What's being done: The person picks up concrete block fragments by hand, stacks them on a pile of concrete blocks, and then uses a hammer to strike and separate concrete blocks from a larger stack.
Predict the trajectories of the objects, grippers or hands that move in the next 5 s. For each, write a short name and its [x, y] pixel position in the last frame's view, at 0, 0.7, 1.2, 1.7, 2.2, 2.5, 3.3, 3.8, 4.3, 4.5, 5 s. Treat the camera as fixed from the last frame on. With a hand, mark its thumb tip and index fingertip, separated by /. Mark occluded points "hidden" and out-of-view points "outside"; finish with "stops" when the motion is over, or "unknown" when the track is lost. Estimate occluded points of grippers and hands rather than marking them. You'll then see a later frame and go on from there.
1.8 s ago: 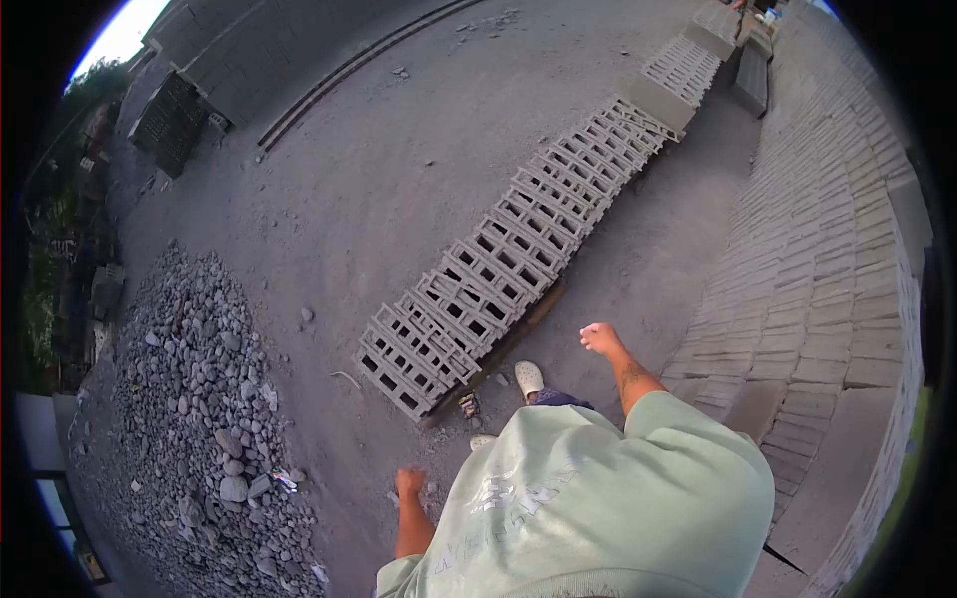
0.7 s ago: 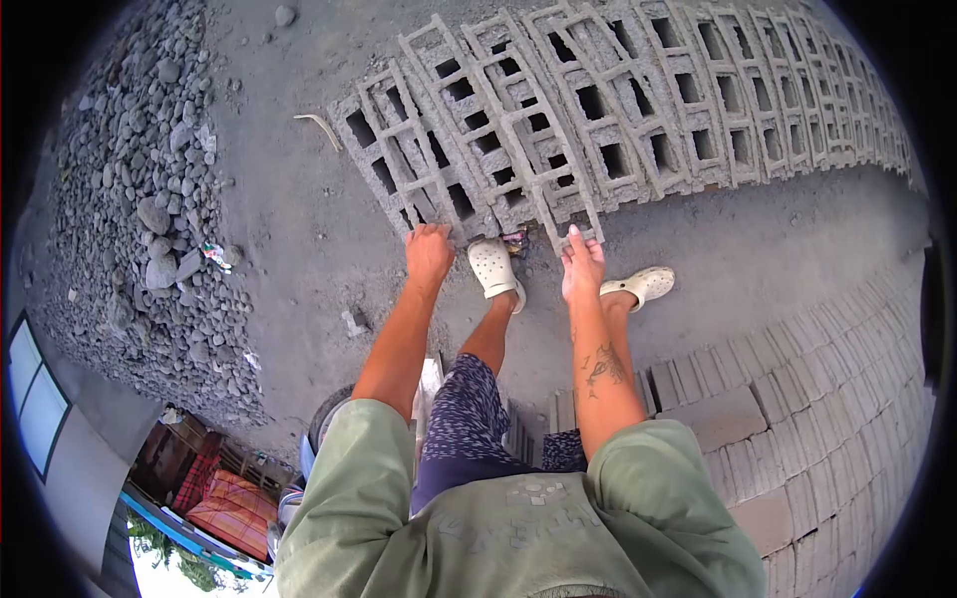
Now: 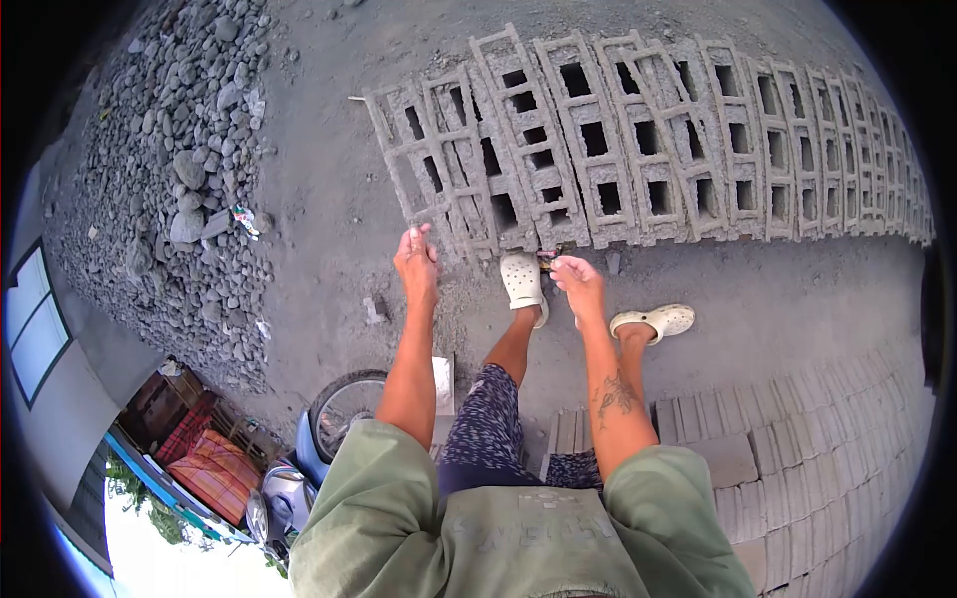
bundle of gray ladder-shaped frames: [529, 138] [520, 135] [535, 133] [572, 158] [611, 142] [618, 139] [677, 177] [678, 184] [745, 241] [810, 349] [849, 490]
bundle of gray ladder-shaped frames: [419, 161] [412, 171] [419, 167] [462, 161] [536, 152] [539, 154] [537, 154] [549, 157] [637, 215] [754, 334] hidden
left hand: [418, 229]/[431, 228] [398, 211]/[411, 210] [422, 224]/[409, 210] [505, 250]/[509, 229] [623, 246]/[630, 203] [624, 244]/[621, 193] [609, 243]/[605, 218] [610, 249]/[605, 236] [649, 293]/[637, 272] [751, 387]/[741, 372] [810, 483]/[815, 465]
right hand: [550, 266]/[553, 261] [530, 217]/[546, 214] [580, 198]/[591, 199] [614, 233]/[619, 236] [662, 249]/[662, 250] [657, 213]/[654, 229] [703, 257]/[709, 258] [705, 266]/[703, 271] [730, 299]/[730, 283] [760, 388]/[758, 362] [824, 472]/[815, 450]

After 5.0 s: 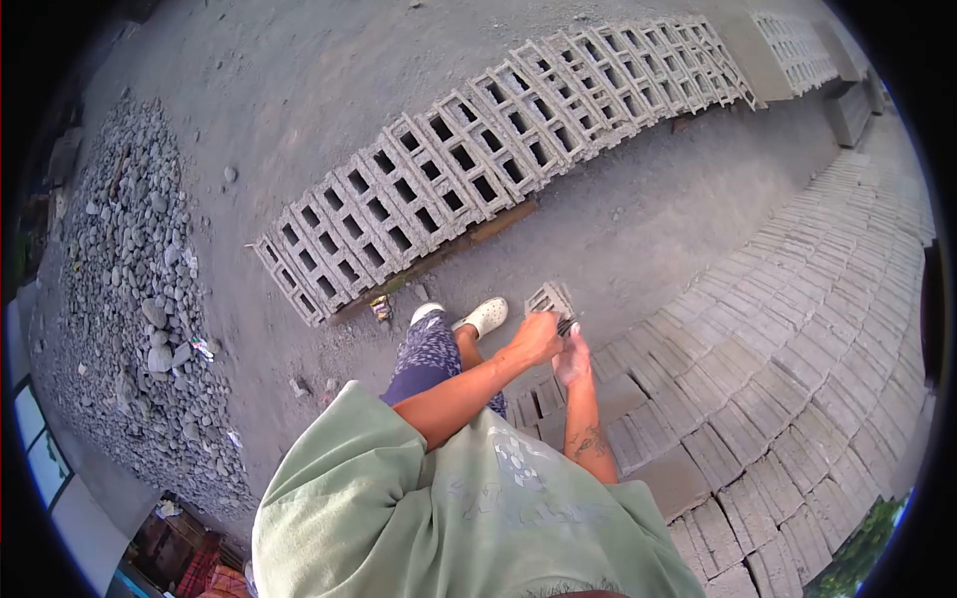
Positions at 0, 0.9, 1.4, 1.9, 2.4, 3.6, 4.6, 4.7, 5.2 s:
bundle of gray ladder-shaped frames: [550, 306] [570, 187] [586, 165] [606, 174] [605, 175] [628, 192] [749, 306] [768, 329] [782, 261]
bundle of gray ladder-shaped frames: [434, 172] [445, 172] [439, 172] [448, 167] [462, 172] [485, 141] [520, 219] [441, 194] [541, 116]
left hand: [556, 337]/[556, 322] [503, 207]/[496, 197] [498, 207]/[492, 197] [519, 202]/[509, 195] [530, 199]/[521, 200] [547, 161]/[531, 155] [556, 188]/[535, 187] [472, 138]/[448, 142] [619, 218]/[605, 215]
right hand: [575, 322]/[556, 313] [570, 223]/[567, 219] [589, 195]/[589, 194] [593, 198]/[593, 200] [587, 195]/[587, 198] [622, 228]/[620, 229] [731, 307]/[726, 313] [748, 326]/[742, 330] [756, 241]/[754, 250]

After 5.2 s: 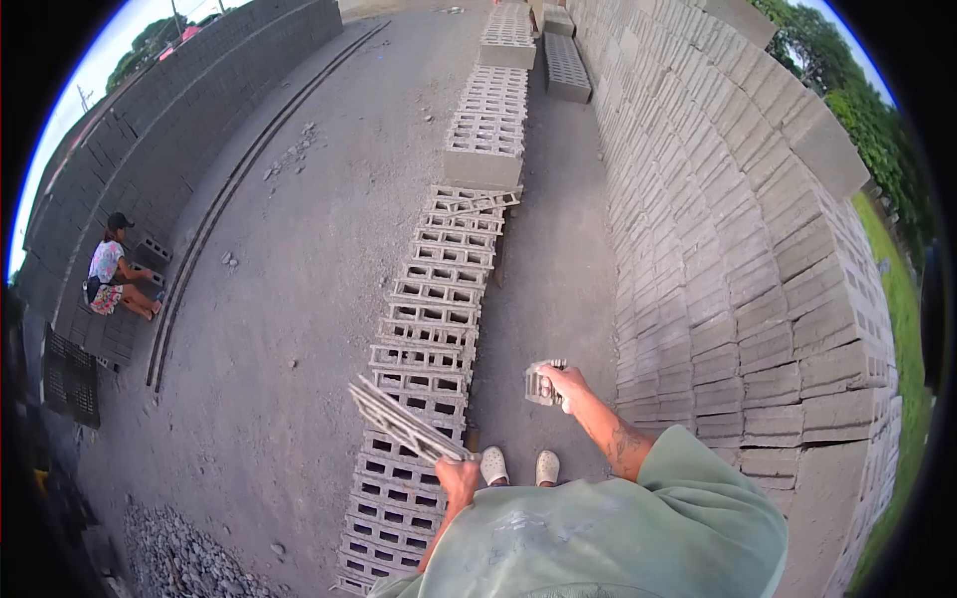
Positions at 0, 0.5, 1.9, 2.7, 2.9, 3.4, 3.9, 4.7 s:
bundle of gray ladder-shaped frames: [544, 383] [622, 368] [492, 386] [551, 371] [503, 389] [604, 490] [672, 593] outside
bundle of gray ladder-shaped frames: [407, 420] [359, 486] [477, 405] [347, 458] [474, 422] hidden hidden hidden
left hand: [464, 458]/[458, 463] [320, 467]/[319, 477] [503, 454]/[494, 460] [418, 463]/[416, 470] [523, 470]/[512, 472] [603, 491]/[592, 494] [678, 597]/[688, 583] outside
right hand: [542, 369]/[546, 374] [638, 348]/[643, 352] [495, 377]/[501, 380] [535, 355]/[547, 362] [509, 399]/[512, 397] [614, 497]/[602, 492] outside/[678, 592] unknown

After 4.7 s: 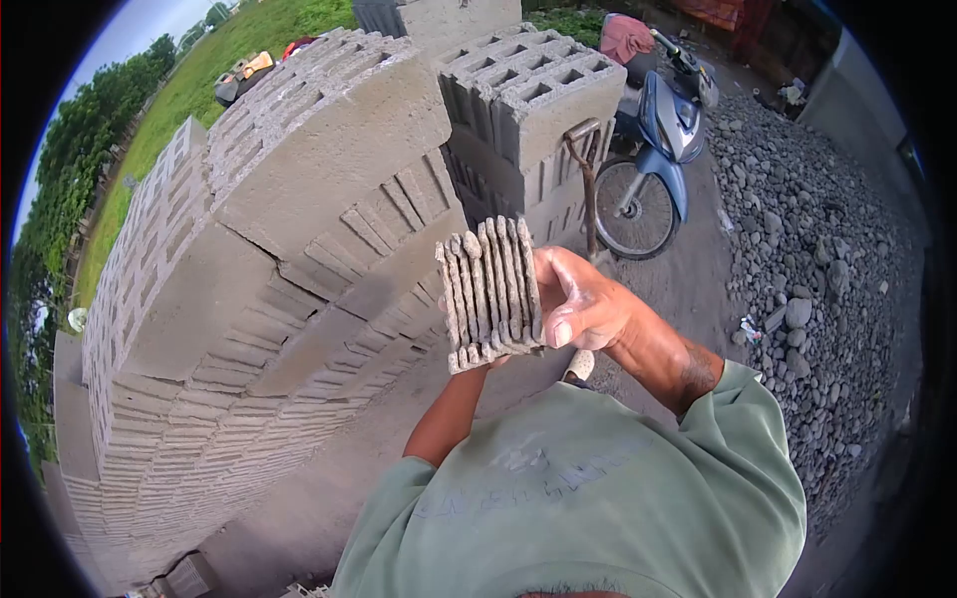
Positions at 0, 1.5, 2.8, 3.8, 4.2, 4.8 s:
bundle of gray ladder-shaped frames: [489, 293] [555, 53] [554, 78] [544, 70] [544, 70] hidden
left hand: [514, 319]/[509, 292] [491, 72]/[458, 56] [493, 87]/[491, 85] [534, 86]/[498, 94] [577, 161]/[523, 146] [543, 548]/[545, 549]
right hand: [568, 345]/[481, 298] [596, 30]/[586, 11] [590, 53]/[582, 53] [651, 10]/[629, 7] [491, 264]/[478, 299] [336, 469]/[347, 474]

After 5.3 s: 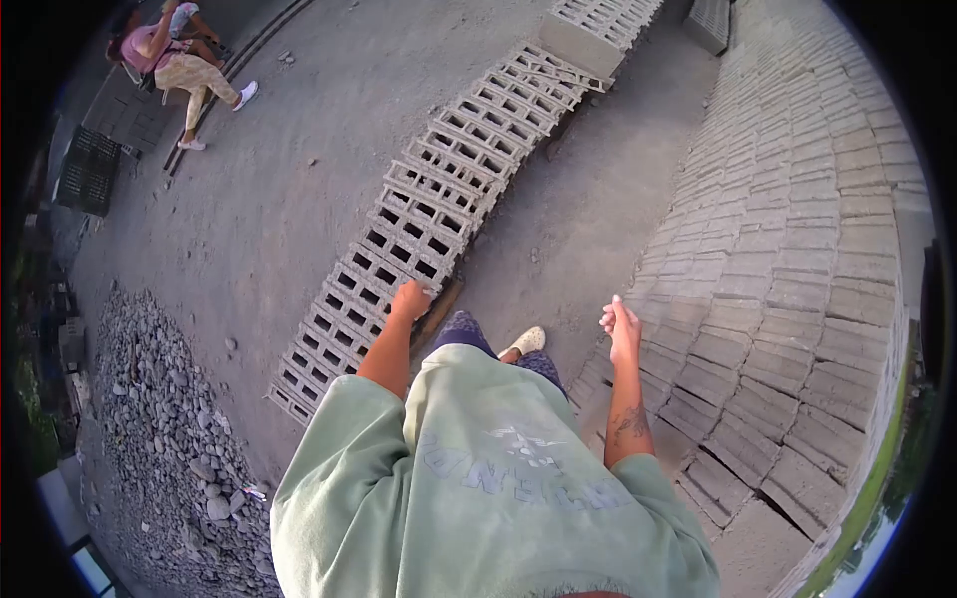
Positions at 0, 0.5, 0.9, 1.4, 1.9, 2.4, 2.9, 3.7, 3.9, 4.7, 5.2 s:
bundle of gray ladder-shaped frames: [429, 194] [429, 194] [425, 211] [424, 201] [428, 183] [437, 174] [549, 145] hidden hidden hidden hidden
bundle of gray ladder-shaped frames: [449, 167] [449, 167] [443, 173] [464, 155] [462, 163] [485, 149] [573, 134] [643, 148] [643, 137] [624, 144] [618, 138]
bundle of gray ladder-shaped frames: hidden hidden hidden hidden hidden hidden [483, 130] [483, 130] [483, 130] [489, 114] [510, 106]
left hand: [423, 295]/[423, 290] [463, 225]/[463, 220] [471, 215]/[463, 210] [472, 204]/[466, 201] [466, 178]/[459, 181] [458, 155]/[459, 163] [569, 136]/[563, 137] [672, 150]/[661, 150] [655, 135]/[647, 130] [531, 135]/[523, 134] [555, 125]/[546, 120]
right hand: [621, 300]/[612, 312] [514, 196]/[512, 194] [483, 185]/[477, 178] [496, 160]/[499, 163] [497, 168]/[513, 177] [513, 150]/[518, 150] [575, 140]/[579, 139] [676, 147]/[659, 159] [666, 140]/[655, 146] [643, 161]/[642, 163] [640, 156]/[641, 158]

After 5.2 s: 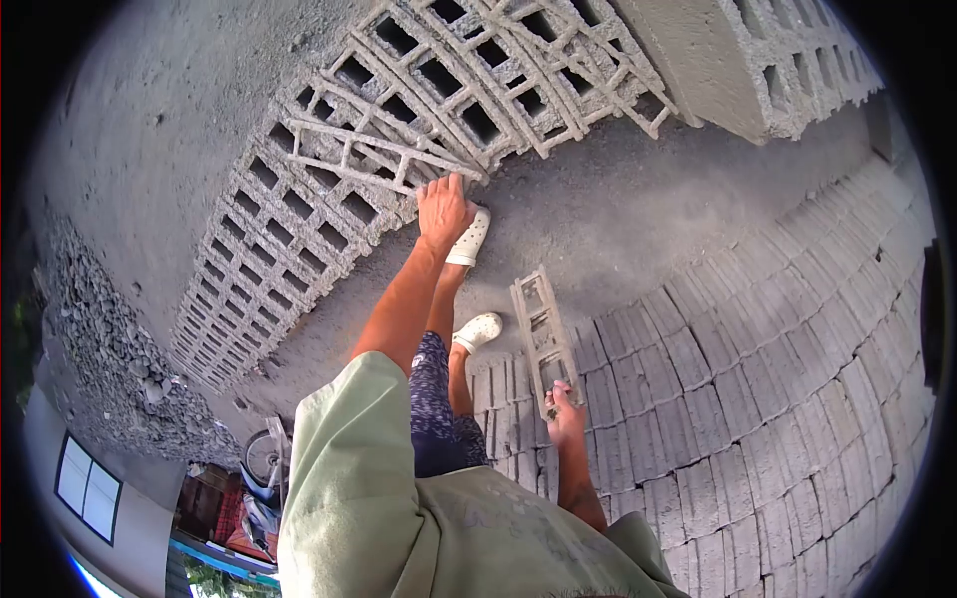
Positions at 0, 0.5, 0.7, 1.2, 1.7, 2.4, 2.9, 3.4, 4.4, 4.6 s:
bundle of gray ladder-shaped frames: [546, 341] [547, 364] [546, 376] [566, 414] [624, 482] [498, 540] [225, 515] [216, 506] [205, 540] [233, 529]
bundle of gray ladder-shaped frames: [374, 147] [400, 133] [412, 122] [369, 128] [331, 541] [283, 554] [222, 529] [263, 529] [236, 512] [251, 527]
left hand: [467, 204]/[453, 187] [497, 174]/[481, 160] [510, 156]/[493, 145] [471, 224]/[441, 196] [249, 552]/[312, 537] [271, 557]/[278, 556] [242, 525]/[245, 526] [262, 522]/[267, 525] [235, 524]/[239, 519] [239, 537]/[241, 529]
right hand: [553, 392]/[557, 384] [548, 411]/[554, 406] [545, 412]/[551, 406] [578, 445]/[580, 443] [634, 492]/[627, 482] outside/[554, 584] [194, 517]/[204, 516] [182, 519]/[187, 523] [180, 531]/[182, 512] [201, 528]/[204, 514]

